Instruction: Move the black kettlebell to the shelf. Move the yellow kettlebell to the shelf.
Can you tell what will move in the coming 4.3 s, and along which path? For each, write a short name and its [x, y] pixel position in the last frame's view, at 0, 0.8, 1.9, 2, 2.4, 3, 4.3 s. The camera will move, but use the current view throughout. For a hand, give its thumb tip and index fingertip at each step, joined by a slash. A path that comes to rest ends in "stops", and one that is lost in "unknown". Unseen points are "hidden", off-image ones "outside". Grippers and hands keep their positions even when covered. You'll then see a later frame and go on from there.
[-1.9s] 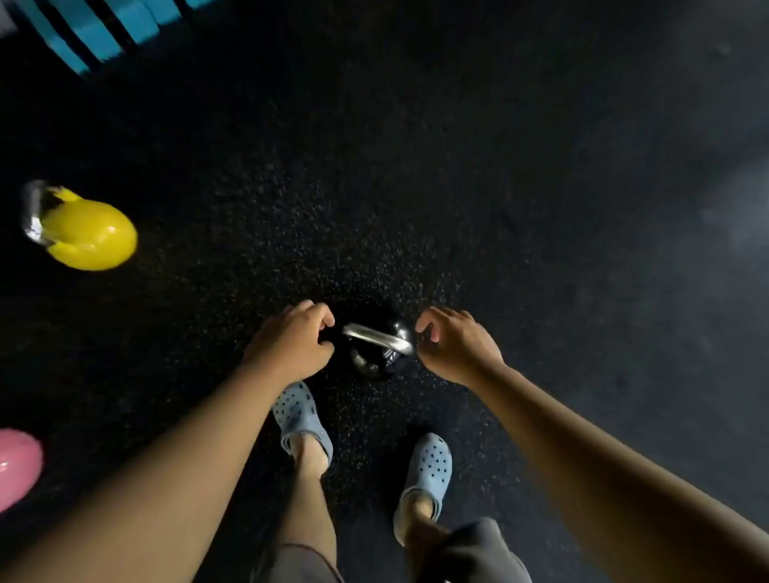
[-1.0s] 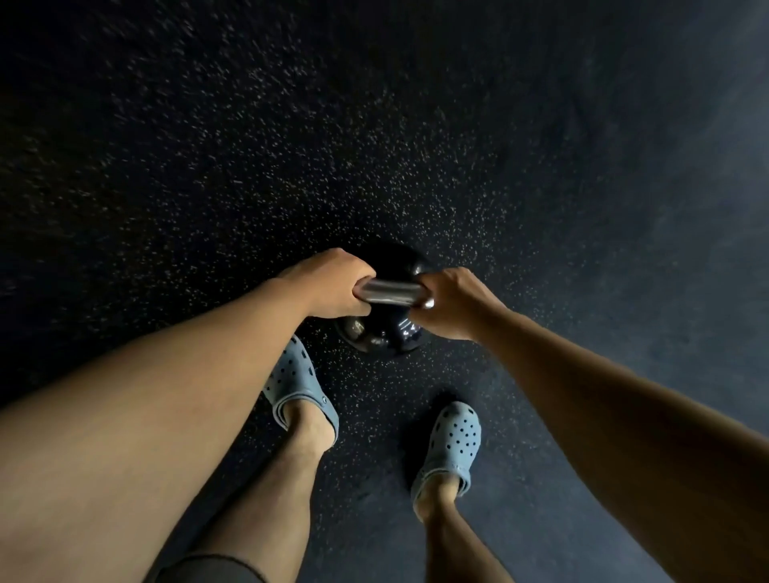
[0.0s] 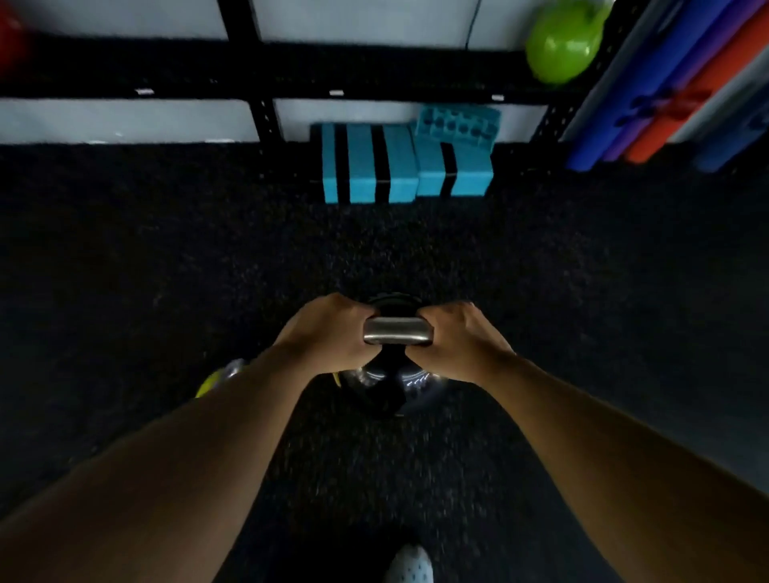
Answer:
black kettlebell: [394, 358] [348, 58] [337, 24] [337, 25] [337, 27] [332, 13] hidden
yellow kettlebell: [216, 381] hidden hidden hidden hidden hidden [245, 406]
left hand: [373, 332]/[372, 321] [333, 17]/outside outside outside outside outside [216, 428]/[205, 420]
right hand: [411, 337]/[416, 333] [354, 27]/[353, 0] outside outside outside outside [242, 377]/[237, 373]

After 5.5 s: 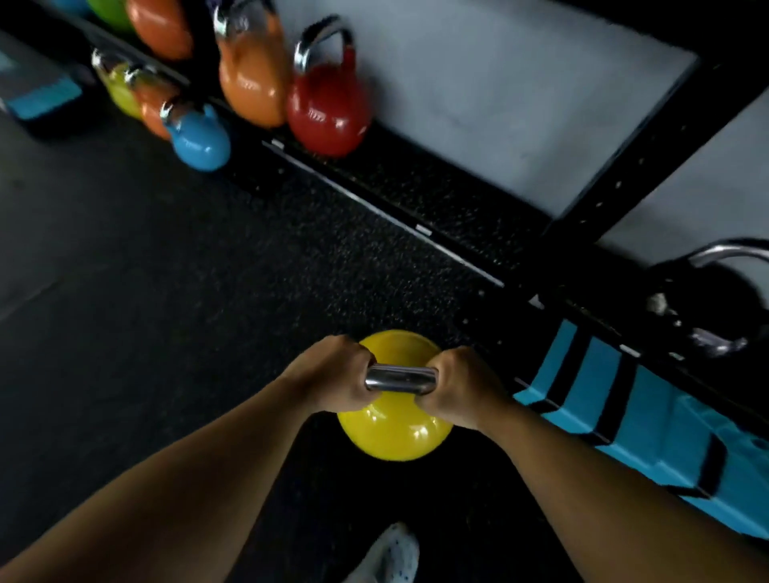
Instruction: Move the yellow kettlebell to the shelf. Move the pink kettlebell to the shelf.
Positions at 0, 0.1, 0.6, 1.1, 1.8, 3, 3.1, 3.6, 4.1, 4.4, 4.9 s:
yellow kettlebell: [394, 397] [406, 365] [464, 230] [491, 204] [499, 208] hidden hidden hidden hidden hidden [499, 205]
pink kettlebell: outside outside outside outside outside outside outside outside outside [53, 532] [216, 297]
left hand: [377, 389]/[357, 385] [392, 338]/[374, 334] [454, 193]/[444, 188] [494, 153]/[494, 149] [514, 148]/[516, 136] outside outside outside outside outside [161, 260]/[159, 259]
right hand: [423, 400]/[441, 397] [437, 353]/[450, 346] [492, 209]/[500, 209] [530, 165]/[531, 163] [544, 166]/[554, 158] [34, 396]/[39, 402] outside outside outside outside [187, 256]/[198, 253]

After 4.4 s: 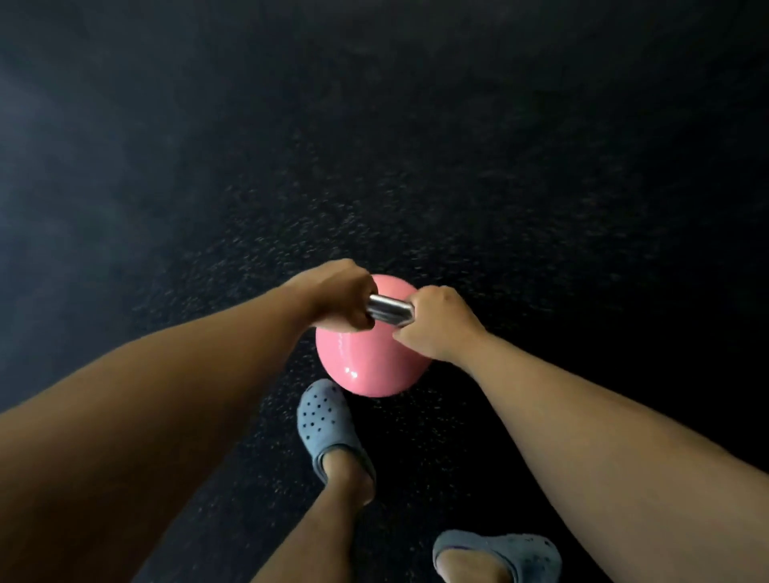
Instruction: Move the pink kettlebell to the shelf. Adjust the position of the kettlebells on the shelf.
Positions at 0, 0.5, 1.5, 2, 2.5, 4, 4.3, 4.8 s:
pink kettlebell: [375, 338] outside outside outside outside stops
left hand: [363, 318]/[358, 310] outside outside outside unknown
right hand: [396, 328]/[403, 318] outside outside outside unknown

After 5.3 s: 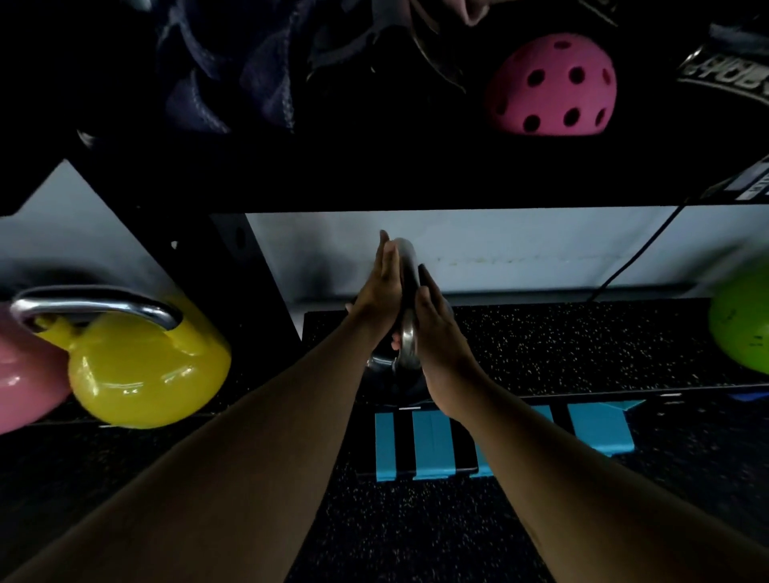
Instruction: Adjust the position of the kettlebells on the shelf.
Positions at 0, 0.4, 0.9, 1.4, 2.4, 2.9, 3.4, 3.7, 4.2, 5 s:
yellow kettlebell: [144, 361] [144, 361] [144, 361] [144, 361] [141, 360] [133, 352] [135, 349] [133, 357] [133, 356] [118, 352]
left hand: [392, 245]/[384, 229] [390, 247]/[388, 233] [395, 247]/[390, 237] [324, 339]/[342, 327] [39, 298]/[46, 282] [50, 278]/[46, 258] [32, 258]/[65, 250] [69, 255]/[121, 246] [94, 253]/[137, 266] [62, 272]/[93, 262]
right hand: [420, 288]/[415, 266] [421, 289]/[417, 267] [417, 291]/[398, 293] [379, 318]/[381, 299] [62, 303]/[117, 284] [63, 294]/[101, 305] [94, 296]/[120, 300] [83, 311]/[94, 295] [62, 306]/[79, 286] [72, 302]/[98, 286]

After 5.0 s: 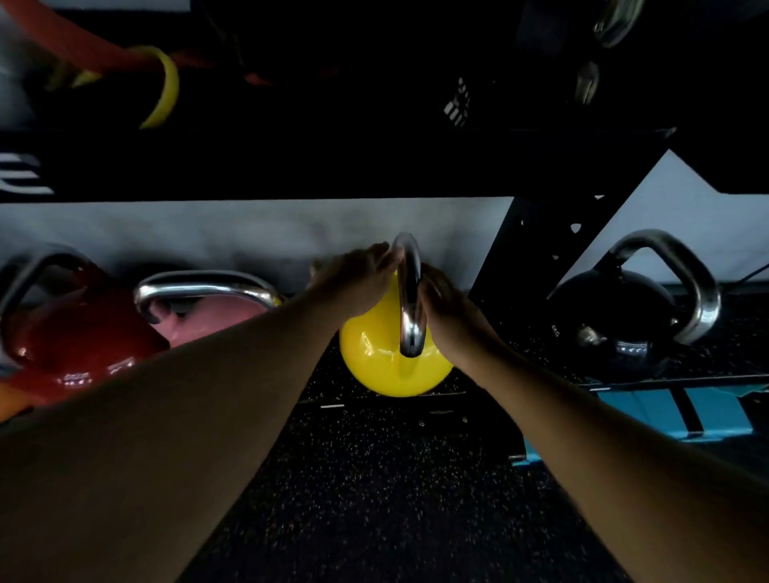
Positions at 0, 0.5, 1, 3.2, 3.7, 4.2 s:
pink kettlebell: [211, 315] [211, 315] [227, 353] hidden [230, 342] [231, 339]
left hand: [391, 255]/[385, 248] [205, 265]/[194, 242] [180, 277]/[181, 265] unknown
right hand: [424, 281]/[418, 268] [277, 269]/[290, 223] [194, 284]/[231, 275] unknown

